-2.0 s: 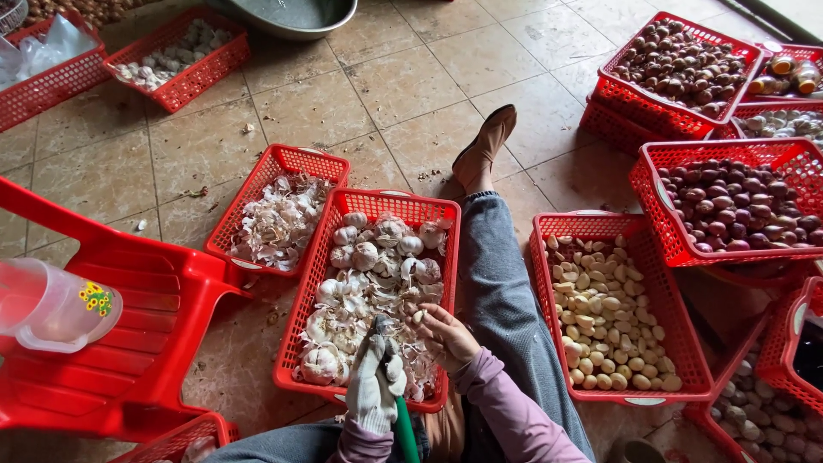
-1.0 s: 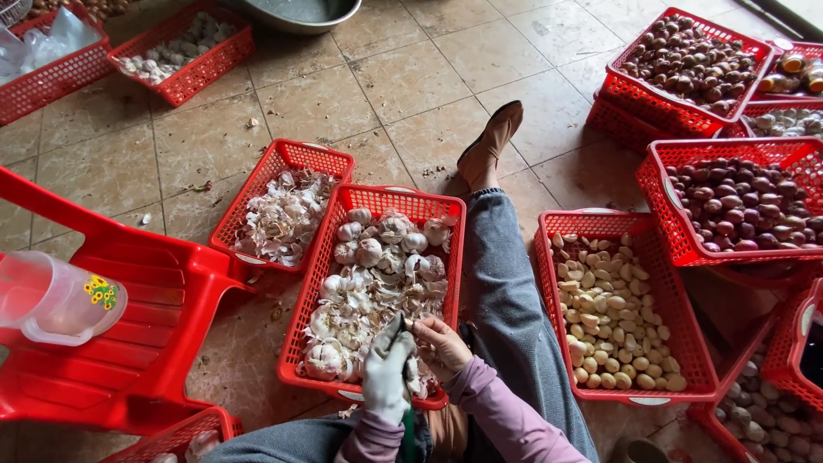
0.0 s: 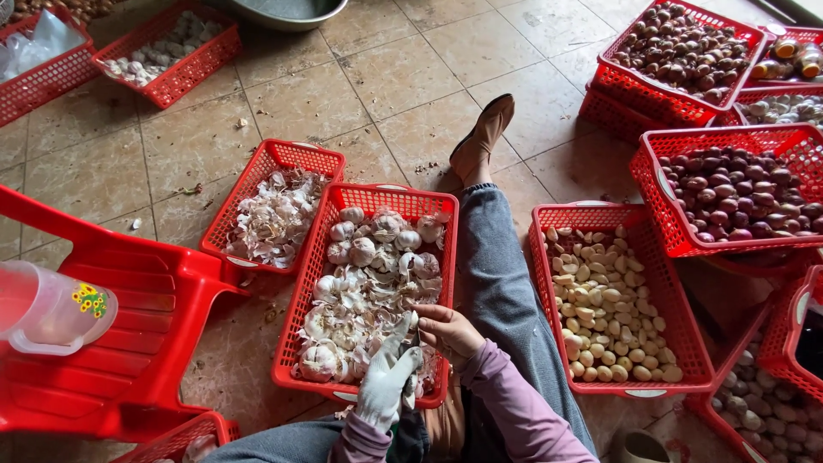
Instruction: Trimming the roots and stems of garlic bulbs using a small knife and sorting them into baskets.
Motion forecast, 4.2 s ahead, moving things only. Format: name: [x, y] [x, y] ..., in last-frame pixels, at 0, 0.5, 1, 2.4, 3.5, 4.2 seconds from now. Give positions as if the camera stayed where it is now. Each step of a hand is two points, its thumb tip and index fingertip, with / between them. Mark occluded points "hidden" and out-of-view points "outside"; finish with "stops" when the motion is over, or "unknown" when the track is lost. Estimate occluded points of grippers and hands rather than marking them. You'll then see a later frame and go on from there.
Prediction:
left hand: [416, 352]/[410, 316] [415, 350]/[413, 321] [394, 342]/[398, 324] [405, 346]/[407, 321] stops
right hand: [425, 323]/[414, 307] [422, 329]/[412, 308] [418, 322]/[414, 302] [422, 323]/[420, 315] [433, 312]/[431, 312] [431, 313]/[422, 295]

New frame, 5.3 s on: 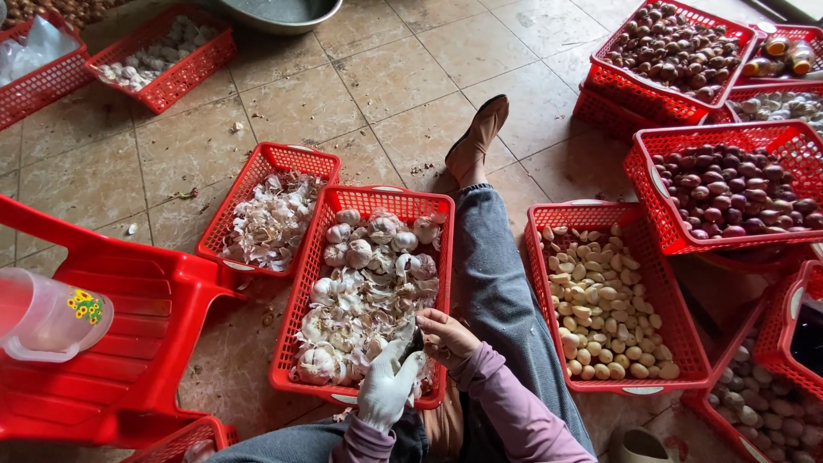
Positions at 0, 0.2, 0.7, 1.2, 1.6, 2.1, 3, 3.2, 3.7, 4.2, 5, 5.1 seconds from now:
green-handled knife: [405, 373] [403, 373] [398, 389] [399, 387] [394, 389] [398, 389] [406, 390] [405, 389] [398, 390] [405, 389] [410, 375] [409, 375]
garlic clove: hidden hidden hidden hidden hidden [409, 304] [415, 329] [416, 327] [412, 324] [409, 324] [424, 322] [423, 322]
left hand: [417, 358]/[420, 338] [412, 351]/[408, 320] [406, 349]/[400, 316] [388, 341]/[403, 326] [388, 340]/[392, 318] [407, 349]/[394, 309] [403, 349]/[411, 331] [405, 348]/[411, 327] [402, 351]/[396, 317] [391, 342]/[395, 320] [425, 366]/[422, 327] [424, 364]/[422, 330]
right hand: [422, 318]/[419, 316] [420, 322]/[415, 319] [415, 330]/[411, 321] [419, 329]/[414, 313] [506, 274]/[494, 266] [427, 319]/[414, 295] [423, 330]/[421, 322] [425, 326]/[414, 315] [421, 327]/[418, 319] [415, 333]/[407, 313] [427, 319]/[426, 326] [426, 319]/[427, 328]

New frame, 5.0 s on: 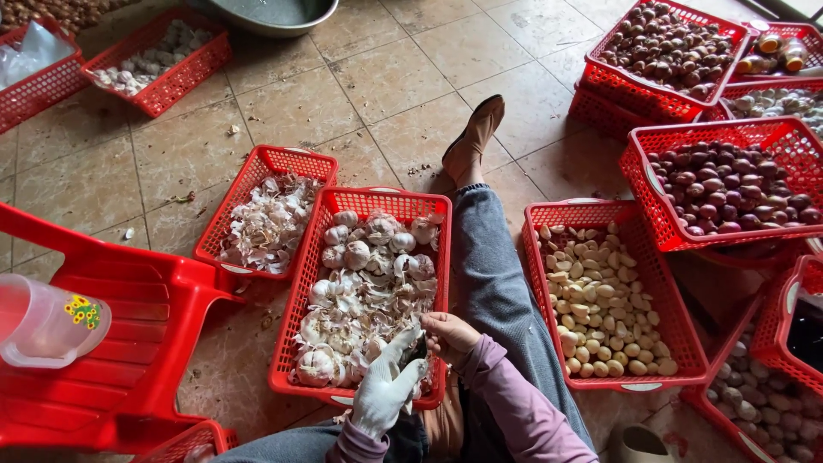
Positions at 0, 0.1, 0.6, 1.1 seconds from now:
green-handled knife: [406, 376] [405, 375] [406, 386] [384, 388]
left hand: [422, 366]/[418, 327] [421, 364]/[418, 330] [413, 346]/[413, 329] [368, 341]/[370, 319]

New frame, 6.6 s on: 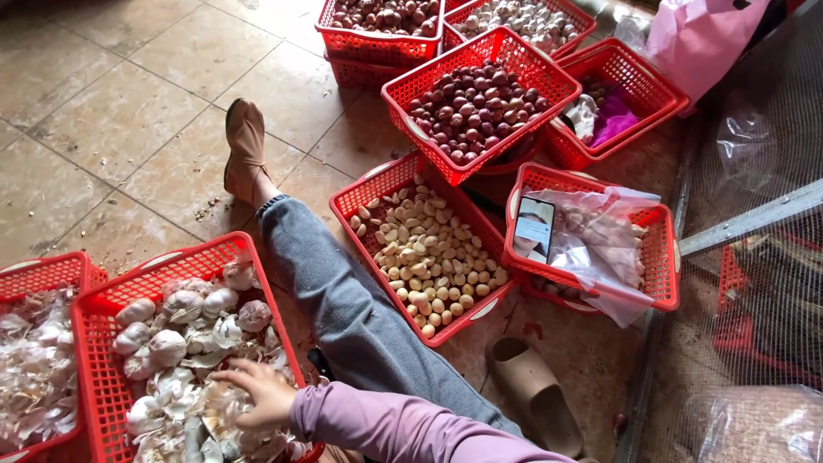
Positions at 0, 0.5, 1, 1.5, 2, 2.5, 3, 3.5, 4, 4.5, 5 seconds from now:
green-handled knife: hidden hidden [241, 462] outside outside outside outside outside outside outside outside
garlic clove: hidden hidden hidden [226, 406] [222, 407] [237, 409] [232, 402] [239, 399] [275, 324] hidden hidden
right hand: [244, 420]/[212, 382] [229, 435]/[213, 420] [238, 443]/[203, 415] [230, 405]/[226, 391] [231, 407]/[227, 402] [240, 406]/[231, 404] [243, 395]/[231, 391] [243, 392]/[237, 397] [278, 336]/[266, 320] [214, 349]/[201, 348] [217, 432]/[201, 422]

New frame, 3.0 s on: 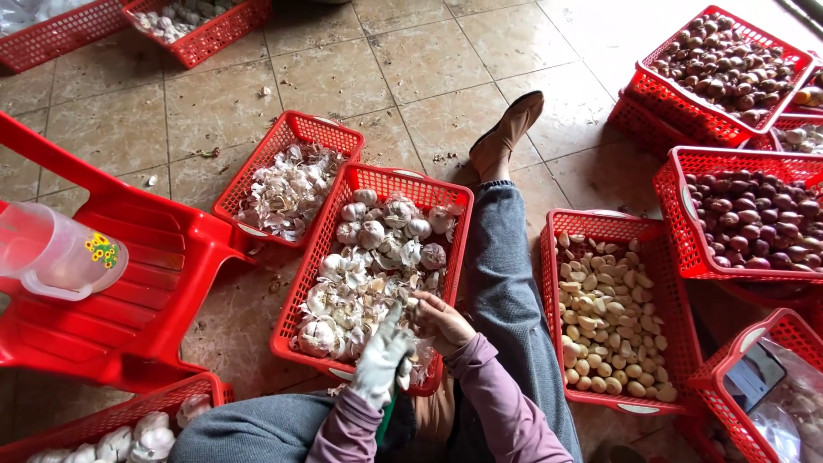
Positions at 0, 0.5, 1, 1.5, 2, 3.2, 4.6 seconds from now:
green-handled knife: [393, 373] [399, 359] [372, 365] [356, 360] [337, 351] [343, 349] [259, 346]
garlic clove: [411, 304] [415, 305] [490, 271] hidden hidden hidden hidden
handful of garlic skins: hidden hidden hidden hidden [371, 306] [293, 144] hidden
left hand: [402, 334]/[398, 303] [414, 336]/[406, 306] [370, 321]/[359, 295] [349, 318]/[334, 293] [325, 308]/[317, 287] [328, 308]/[328, 283] [233, 311]/[225, 280]
right hand: [422, 305]/[414, 295] [422, 303]/[414, 303] [488, 282]/[484, 265] [412, 259]/[402, 251] [378, 316]/[369, 301] [289, 149]/[307, 137] [370, 353]/[366, 307]

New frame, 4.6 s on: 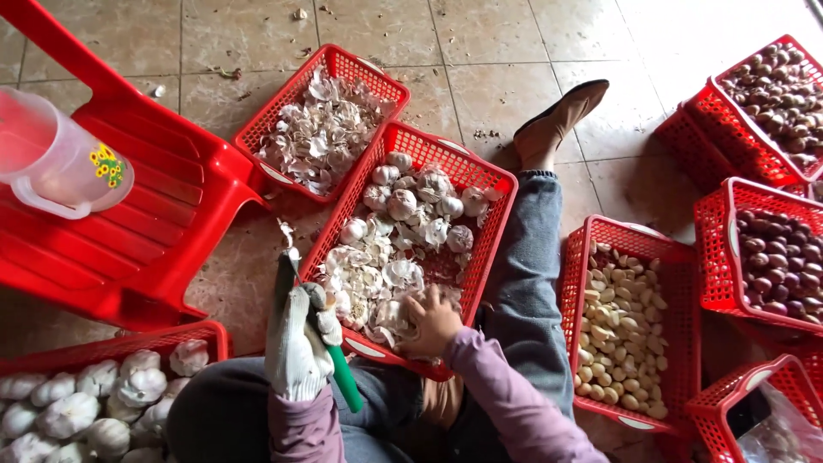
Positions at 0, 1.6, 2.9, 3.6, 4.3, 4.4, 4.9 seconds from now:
green-handled knife: [321, 334] [340, 334] [422, 364] [411, 364] [419, 364] [419, 370] [419, 371]
garlic bulb: [403, 274] [399, 277] [444, 296] [456, 303] [455, 330] [454, 330] [464, 342]
left hand: [301, 292]/[291, 253] [322, 289]/[318, 256] [441, 336]/[445, 292] [413, 311]/[422, 320] [437, 322]/[438, 302] [429, 316]/[439, 317] [415, 316]/[431, 295]
right hand: [400, 345]/[401, 295] [403, 293]/[399, 287] [455, 301]/[437, 292] [445, 305]/[442, 293] [449, 306]/[439, 302] [447, 306]/[435, 302] [451, 323]/[434, 308]

